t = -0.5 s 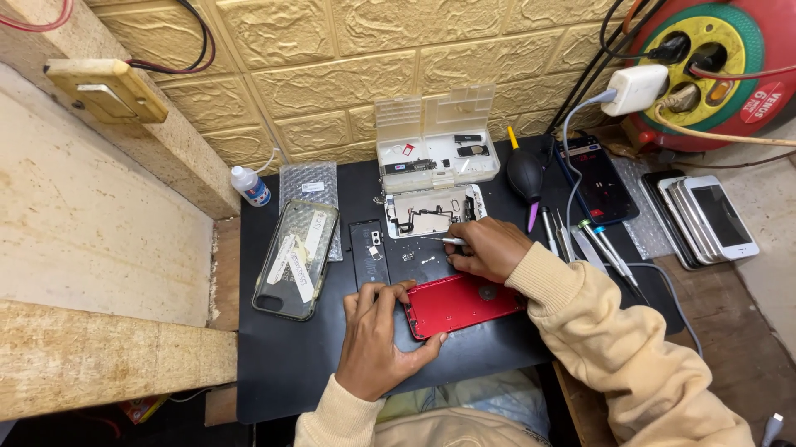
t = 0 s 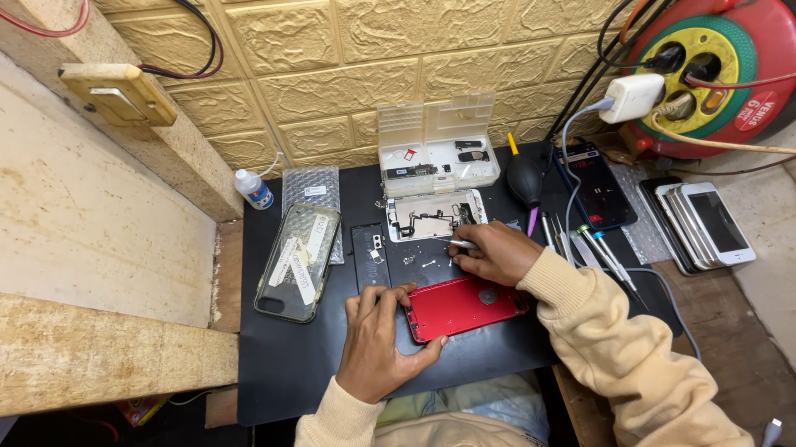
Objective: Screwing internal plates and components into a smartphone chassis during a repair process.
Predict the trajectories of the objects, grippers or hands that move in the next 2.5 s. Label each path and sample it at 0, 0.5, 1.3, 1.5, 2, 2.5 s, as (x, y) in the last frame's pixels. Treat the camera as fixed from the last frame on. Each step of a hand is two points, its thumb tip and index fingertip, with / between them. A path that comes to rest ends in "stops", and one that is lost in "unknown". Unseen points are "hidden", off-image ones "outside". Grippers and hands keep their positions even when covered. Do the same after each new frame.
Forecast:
small silver precision screwdriver: (459, 243) (455, 242) (454, 247) (460, 242) (451, 265) (456, 285)
right hand: (458, 261)/(459, 257) (458, 263)/(459, 260) (458, 268)/(459, 263) (463, 259)/(457, 257) (459, 270)/(453, 260) (463, 291)/(454, 279)

